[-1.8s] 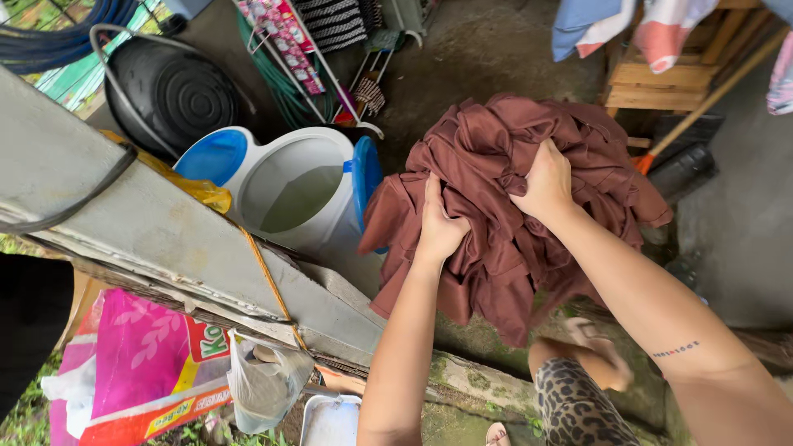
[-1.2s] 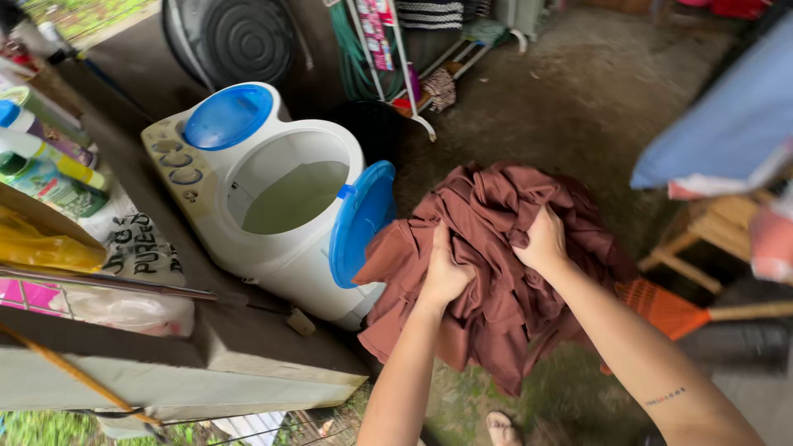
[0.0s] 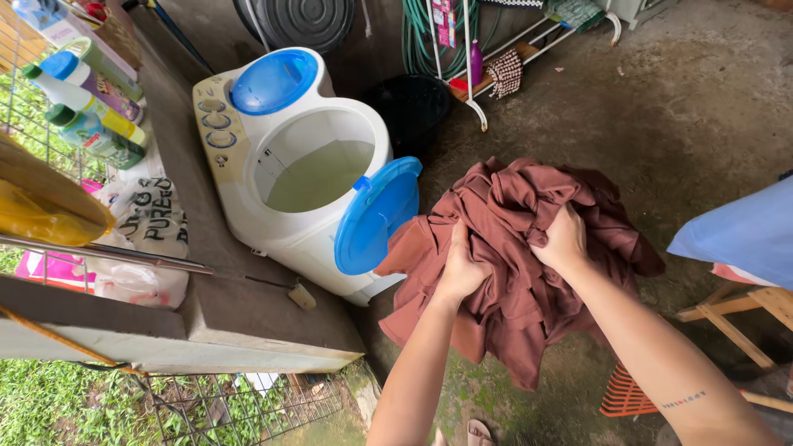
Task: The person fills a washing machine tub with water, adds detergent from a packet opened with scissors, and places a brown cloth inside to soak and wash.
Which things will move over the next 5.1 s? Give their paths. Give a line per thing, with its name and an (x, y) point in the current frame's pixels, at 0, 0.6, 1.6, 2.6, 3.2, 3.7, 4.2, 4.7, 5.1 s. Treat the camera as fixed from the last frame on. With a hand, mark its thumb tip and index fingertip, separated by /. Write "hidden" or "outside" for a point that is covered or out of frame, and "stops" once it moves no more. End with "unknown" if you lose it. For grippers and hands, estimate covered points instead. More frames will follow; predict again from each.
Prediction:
brown cloth: (518, 258) (530, 228) (513, 49) outside (252, 51) (258, 49) (242, 28) (260, 66) (263, 58)
left hand: (487, 264)/(467, 213) (504, 221)/(492, 170) (472, 39)/(469, 24) (255, 41)/(235, 40) (216, 76)/(194, 83) (243, 53)/(231, 64) (209, 63)/(203, 58) (212, 79)/(202, 87) (246, 58)/(226, 51)
right hand: (531, 225)/(541, 194) (544, 189)/(572, 157) (508, 30)/outside outside (248, 90)/(213, 84) (256, 26)/(226, 4) outside (253, 91)/(232, 82) (271, 52)/(248, 46)

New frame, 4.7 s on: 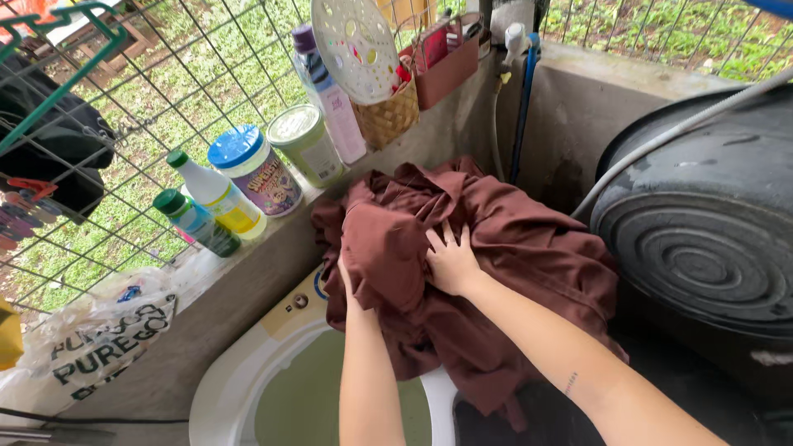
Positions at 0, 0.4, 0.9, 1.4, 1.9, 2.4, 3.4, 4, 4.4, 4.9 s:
brown cloth: (465, 273) (461, 284) (460, 279) (432, 229) (436, 262) (434, 263) (448, 255) (451, 243) (446, 257) (435, 265)
blue-ringed washer dial: (321, 282) (321, 282) (321, 282) (321, 282) (321, 282) (321, 282) (315, 291) (331, 286) (310, 295) (295, 309)
left hand: (374, 247)/(367, 236) (429, 274)/(424, 242) (417, 275)/(412, 235) (371, 253)/(367, 223) (390, 271)/(383, 245) (387, 293)/(384, 262) (378, 318)/(359, 299) (388, 328)/(381, 313) (364, 323)/(355, 317) (364, 311)/(352, 300)
right hand: (426, 278)/(424, 245) (501, 276)/(485, 242) (566, 259)/(577, 233) (409, 182)/(412, 132) (415, 211)/(424, 176) (391, 256)/(385, 212) (319, 310)/(314, 304) (340, 292)/(337, 282) (323, 308)/(309, 295) (356, 317)/(334, 299)

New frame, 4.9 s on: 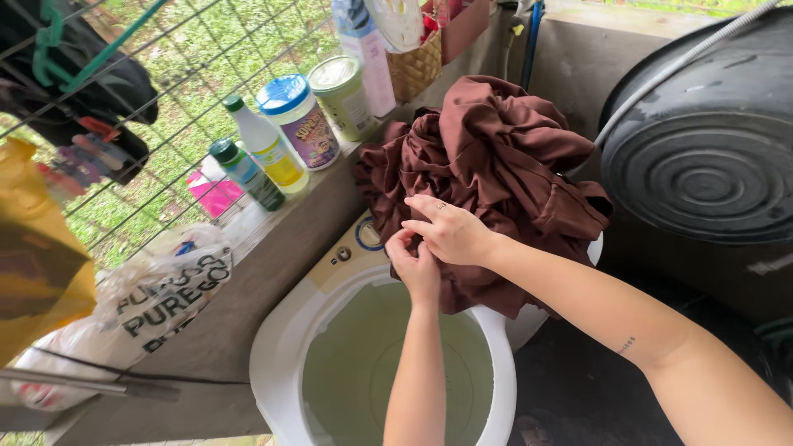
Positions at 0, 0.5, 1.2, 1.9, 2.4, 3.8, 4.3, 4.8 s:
black-handled scissors: hidden hidden (8, 71) outside (282, 235) outside outside outside
left hand: (423, 240)/(410, 231) (247, 276)/(226, 263) (185, 289)/(164, 277) (187, 295)/(170, 283) (273, 258)/(210, 231) outside outside outside
right hand: (428, 237)/(407, 221) (222, 239)/(193, 220) (89, 133)/(73, 121) (47, 102)/(30, 100) (303, 244)/(290, 219) outside outside outside

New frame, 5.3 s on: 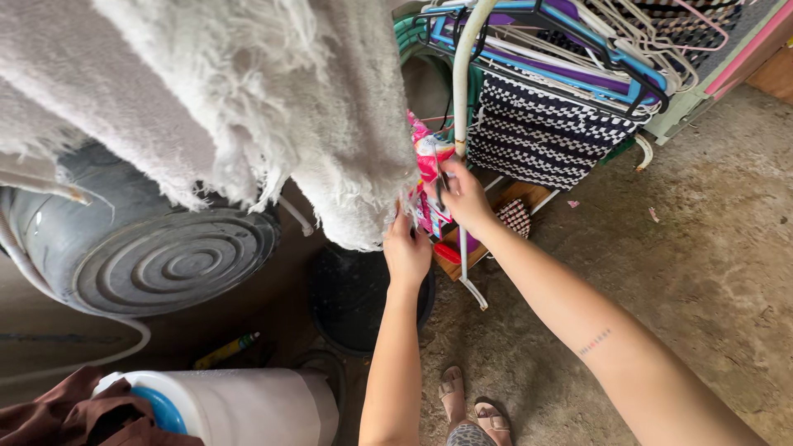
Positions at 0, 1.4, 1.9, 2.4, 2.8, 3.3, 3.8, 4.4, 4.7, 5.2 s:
black-handled scissors: (440, 188) (446, 240) (470, 278) (465, 274) (458, 274) (453, 276) (453, 275) (441, 284) (362, 346) outside
pink Surf detergent packet: (424, 213) (417, 291) (425, 305) (430, 303) (431, 306) (431, 311) (429, 318) (411, 337) (353, 395) outside
strip of pink detergent packets: (428, 151) (434, 188) (433, 202) (434, 208) (434, 211) (435, 214) (434, 216) (440, 196) stops
left hand: (417, 231)/(404, 198) (425, 289)/(426, 279) (431, 291)/(432, 285) (435, 292)/(436, 288) (438, 296)/(439, 292) (439, 302)/(439, 296) (440, 310)/(439, 302) (423, 335)/(418, 329) (357, 384)/(355, 372) outside
right hand: (431, 193)/(437, 173) (441, 268)/(437, 238) (467, 292)/(472, 275) (459, 286)/(465, 277) (453, 281)/(453, 276) (435, 281)/(445, 281) (440, 268)/(444, 278) (434, 293)/(441, 298) (379, 348)/(356, 341) outside

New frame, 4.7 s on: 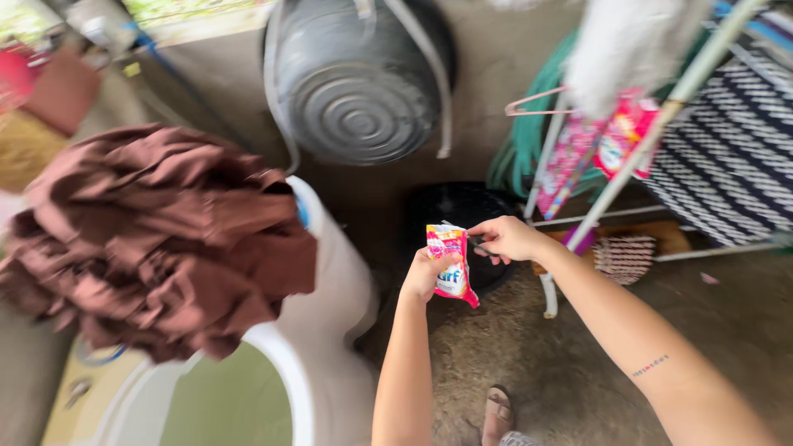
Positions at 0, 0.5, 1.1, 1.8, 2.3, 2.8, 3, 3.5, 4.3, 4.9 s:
brown cloth: (167, 235) (167, 235) (167, 235) (167, 235) (190, 233) (175, 232) (179, 223) (203, 217) (222, 208) (198, 206)
black-handled scissors: (471, 238) (257, 350) outside outside outside stops
pink Surf detergent packet: (450, 264) (248, 365) outside outside outside outside outside (139, 415) (134, 413) (157, 352)
left hand: (459, 257)/(460, 250) (236, 356)/(240, 351) outside outside outside outside outside (128, 402)/(131, 400) (122, 402)/(127, 400) (156, 345)/(150, 339)
right hand: (485, 246)/(467, 233) (267, 353)/(259, 347) outside outside (175, 344)/(182, 339) (85, 344)/(79, 338) (108, 321)/(119, 307) (133, 312)/(133, 298) (142, 291)/(136, 281) (134, 303)/(133, 295)

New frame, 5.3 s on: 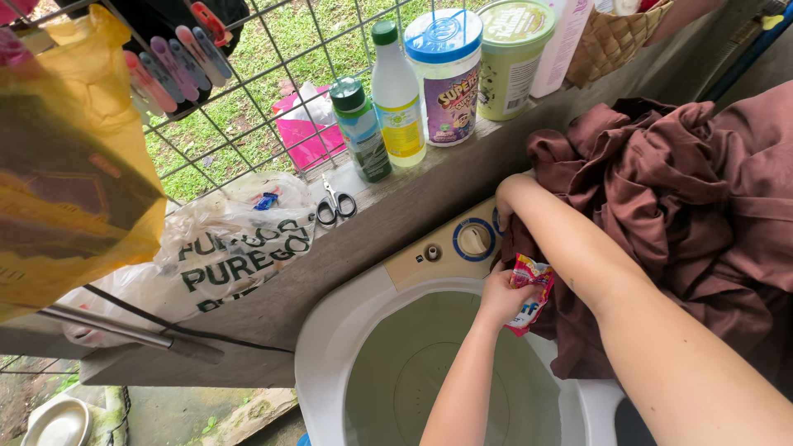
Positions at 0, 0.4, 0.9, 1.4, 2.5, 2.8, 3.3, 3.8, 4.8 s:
brown cloth: (663, 223) (664, 230) (668, 251) (693, 267) (707, 304) stops
pink Surf detergent packet: (529, 294) (520, 298) (523, 286) (534, 310) (494, 381) (457, 387) (456, 375) (420, 358) (425, 350)
left hand: (539, 291)/(534, 282) (532, 292)/(526, 284) (530, 281)/(526, 265) (545, 295)/(535, 286) (388, 343)/(391, 320) (431, 372)/(428, 340) (440, 355)/(439, 350) (394, 360)/(396, 353) (399, 356)/(402, 350)
right hand: (505, 219)/(501, 207) (496, 221)/(490, 205) (767, 144)/outside (721, 262)/(759, 212) (510, 390)/(529, 324) (469, 388)/(459, 325) (481, 399)/(453, 317) (478, 251)/(472, 237) (481, 226)/(466, 232)

